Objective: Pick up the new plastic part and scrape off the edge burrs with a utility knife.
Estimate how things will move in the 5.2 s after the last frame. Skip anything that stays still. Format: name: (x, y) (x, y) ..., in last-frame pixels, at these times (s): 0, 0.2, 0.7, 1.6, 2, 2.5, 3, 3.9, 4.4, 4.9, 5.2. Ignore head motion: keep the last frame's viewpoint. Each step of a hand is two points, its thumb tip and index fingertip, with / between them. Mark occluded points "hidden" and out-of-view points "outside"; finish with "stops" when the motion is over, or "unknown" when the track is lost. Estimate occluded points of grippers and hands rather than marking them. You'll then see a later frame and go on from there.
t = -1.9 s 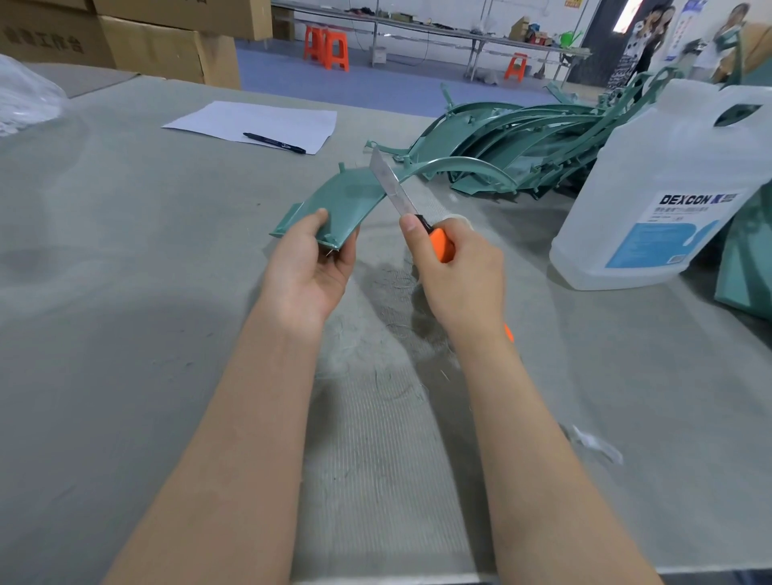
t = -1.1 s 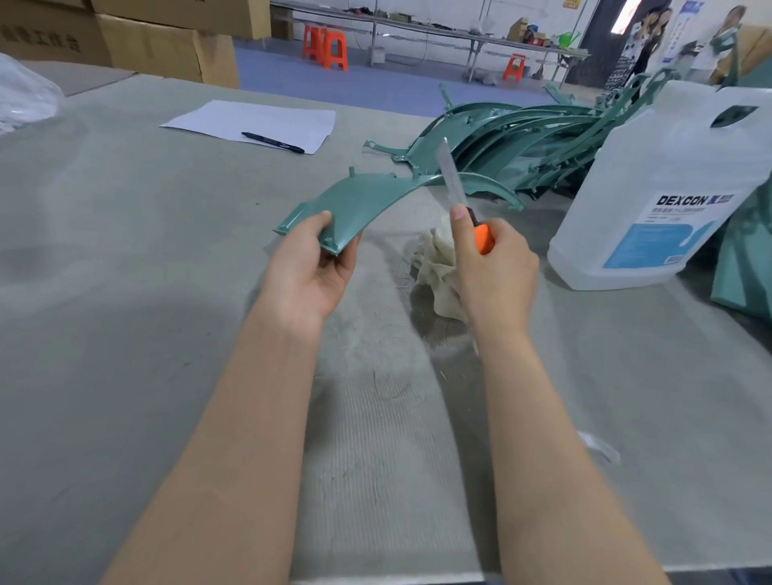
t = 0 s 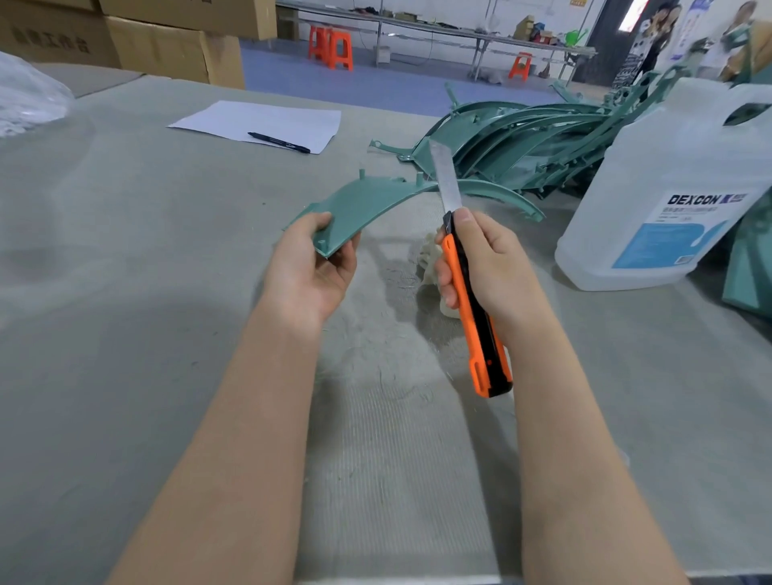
green curved plastic part: (368, 200) (364, 202) (361, 203) (360, 204) (357, 201) (348, 203) (349, 204) (356, 202) (364, 205) (359, 201) (354, 204)
orange and black utility knife: (462, 271) (440, 278) (436, 280) (431, 280) (435, 277) (427, 245) (422, 254) (432, 251) (443, 249) (490, 242) (441, 250)
left hand: (337, 218)/(337, 210) (334, 220)/(336, 211) (331, 222)/(333, 213) (328, 222)/(332, 214) (327, 219)/(329, 211) (321, 223)/(329, 217) (327, 223)/(336, 216) (333, 219)/(337, 216) (342, 222)/(350, 219) (332, 220)/(336, 216) (329, 222)/(335, 216)
right hand: (456, 211)/(438, 242) (432, 219)/(416, 255) (426, 219)/(410, 257) (422, 221)/(406, 258) (431, 215)/(412, 249) (394, 229)/(398, 214) (391, 224)/(399, 255) (404, 215)/(413, 258) (414, 213)/(424, 254) (472, 204)/(467, 246) (415, 213)/(425, 259)

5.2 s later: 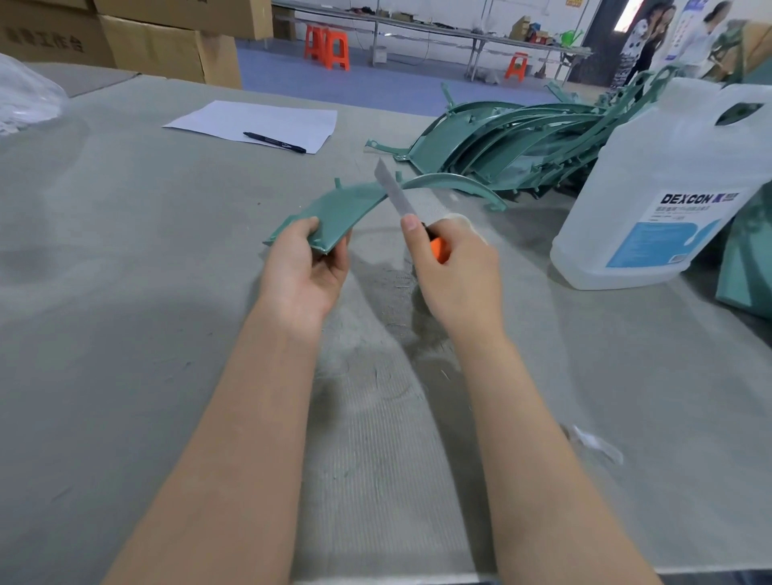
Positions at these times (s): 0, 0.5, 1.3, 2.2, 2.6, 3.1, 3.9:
green curved plastic part: (350, 204) (358, 203) (340, 179) (353, 197) (351, 191) (333, 190) (348, 176)
orange and black utility knife: (437, 250) (452, 245) (520, 234) (466, 244) (493, 248) (477, 250) (504, 247)
left hand: (325, 222)/(331, 216) (330, 221)/(336, 218) (308, 206)/(310, 197) (322, 212)/(323, 209) (317, 209)/(319, 203) (300, 205)/(303, 207) (319, 202)/(321, 196)
right hand: (410, 212)/(420, 258) (430, 206)/(432, 253) (507, 195)/(489, 243) (443, 219)/(432, 238) (478, 221)/(468, 253) (455, 211)/(444, 240) (490, 205)/(474, 239)

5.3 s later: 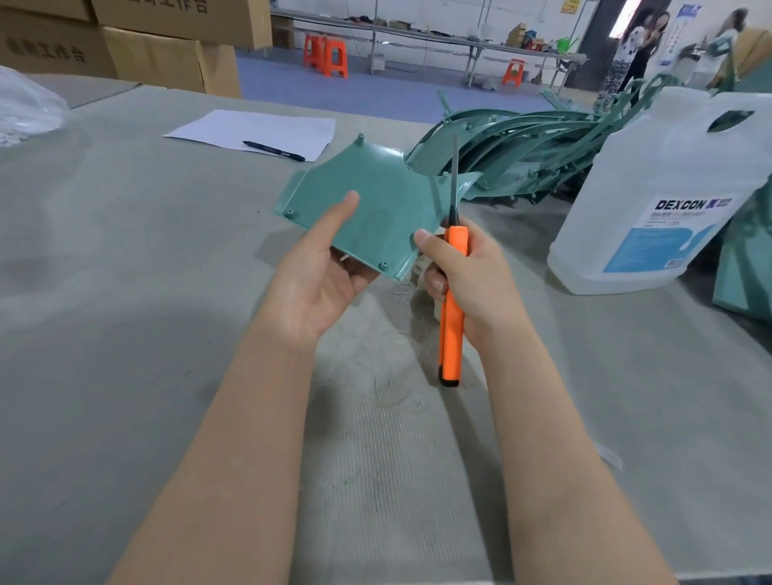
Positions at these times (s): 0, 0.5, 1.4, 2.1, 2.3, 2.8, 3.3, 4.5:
green curved plastic part: (376, 203) (338, 200) (355, 199) (357, 199) (359, 194) (357, 189) (361, 194) (352, 201)
orange and black utility knife: (455, 259) (447, 265) (422, 279) (390, 309) (399, 304) (414, 286) (402, 295) (419, 282)
left hand: (360, 198)/(368, 194) (345, 210)/(338, 208) (359, 212)/(362, 209) (352, 215)/(359, 208) (357, 208)/(360, 201) (357, 208)/(364, 207) stops
right hand: (416, 236)/(419, 233) (419, 226)/(411, 248) (410, 214)/(414, 277) (356, 253)/(384, 308) (366, 243)/(391, 303) (395, 220)/(404, 285) (377, 234)/(394, 294) (401, 218)/(408, 284)

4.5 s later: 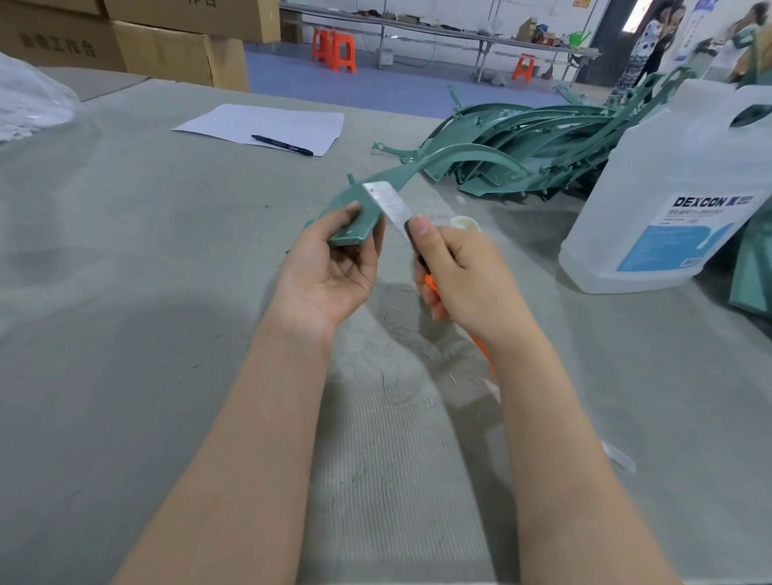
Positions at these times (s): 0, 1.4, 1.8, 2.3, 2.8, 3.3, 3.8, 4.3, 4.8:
green curved plastic part: (362, 195) (358, 189) (364, 186) (364, 184) (345, 174) (337, 172) (326, 177) stops
orange and black utility knife: (429, 279) (413, 292) (414, 295) (390, 314) (435, 289) (417, 297) (404, 302) (417, 297) (412, 301)
left hand: (366, 208)/(373, 206) (359, 206)/(356, 207) (364, 208)/(362, 210) (368, 198)/(380, 193) (356, 185)/(360, 179) (349, 185)/(370, 186) (337, 186)/(363, 215) (343, 188)/(355, 182) (338, 187)/(351, 180)
right hand: (412, 213)/(418, 281) (388, 232)/(405, 293) (385, 233)/(405, 297) (357, 251)/(381, 309) (424, 198)/(411, 272) (406, 205)/(392, 277) (386, 213)/(381, 285) (407, 205)/(393, 278) (399, 207)/(386, 282)

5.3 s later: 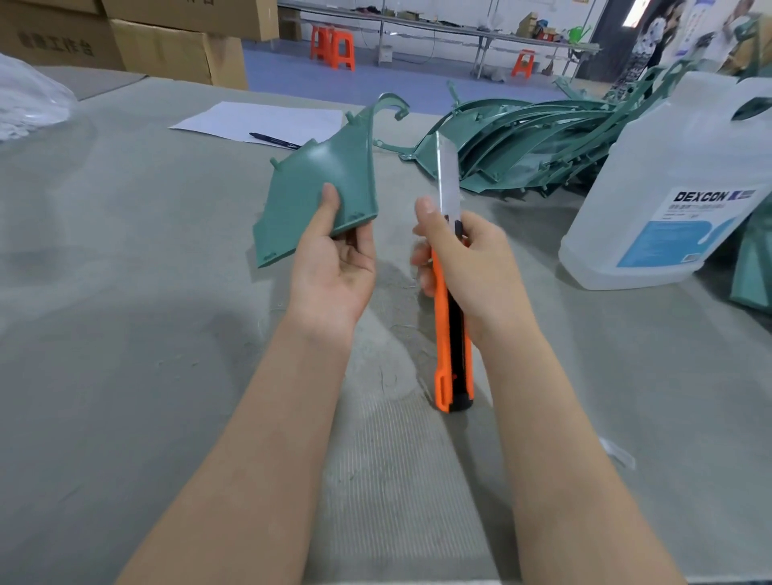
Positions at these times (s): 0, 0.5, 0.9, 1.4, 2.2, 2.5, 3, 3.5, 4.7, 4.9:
green curved plastic part: (326, 176) (344, 168) (334, 171) (344, 165) (399, 188) (405, 211) (376, 184) (382, 189) stops
orange and black utility knife: (446, 275) (453, 276) (459, 281) (443, 282) (495, 268) (503, 266) (484, 265) (480, 263) (522, 267) (504, 262)
left hand: (341, 186)/(348, 183) (369, 187)/(360, 178) (360, 186)/(351, 180) (372, 188)/(366, 176) (314, 143)/(376, 153) (386, 213)/(390, 207) (353, 187)/(351, 180) (358, 189)/(356, 182) (358, 197)/(354, 191) (355, 193)/(351, 185)
right hand: (419, 196)/(416, 239) (423, 226)/(422, 240) (431, 231)/(431, 240) (410, 236)/(416, 246) (471, 226)/(474, 224) (477, 213)/(474, 221) (497, 188)/(479, 247) (488, 190)/(475, 248) (518, 214)/(515, 230) (480, 214)/(479, 212)

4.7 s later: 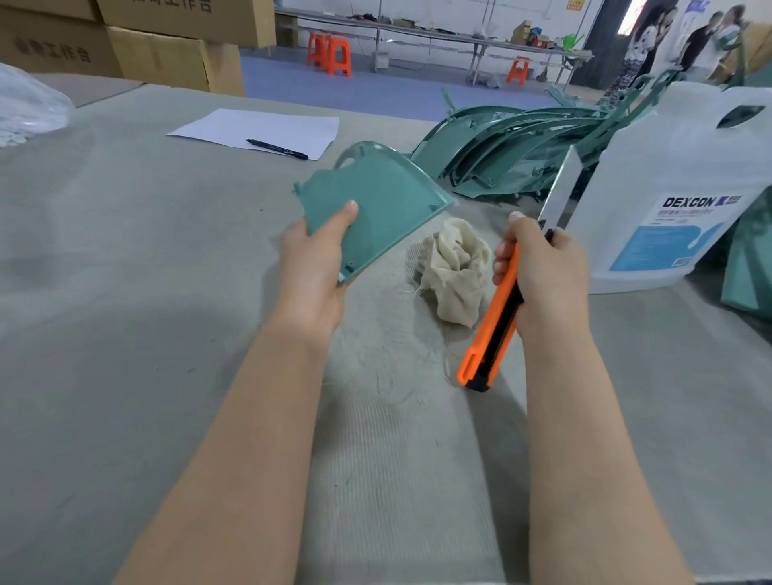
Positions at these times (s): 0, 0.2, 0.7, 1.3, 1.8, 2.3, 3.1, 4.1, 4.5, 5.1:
green curved plastic part: (375, 201) (372, 197) (391, 197) (393, 192) (396, 196) (397, 191) (399, 205) (390, 206) (386, 204) (371, 199)
orange and black utility knife: (515, 271) (497, 267) (498, 272) (504, 273) (500, 271) (498, 279) (497, 275) (480, 274) (477, 274) (473, 284)
left hand: (353, 204)/(349, 197) (350, 200)/(346, 191) (374, 202)/(377, 192) (373, 200)/(376, 188) (378, 201)/(381, 190) (381, 199)/(384, 188) (365, 206)/(370, 198) (354, 210)/(349, 213) (353, 210)/(346, 213) (342, 207)/(340, 209)
right hand: (511, 219)/(508, 235) (473, 220)/(472, 218) (479, 222)/(470, 233) (484, 233)/(484, 238) (482, 227)/(479, 234) (479, 239)/(474, 247) (496, 188)/(479, 252) (469, 198)/(462, 265) (465, 200)/(456, 270) (471, 202)/(448, 250)

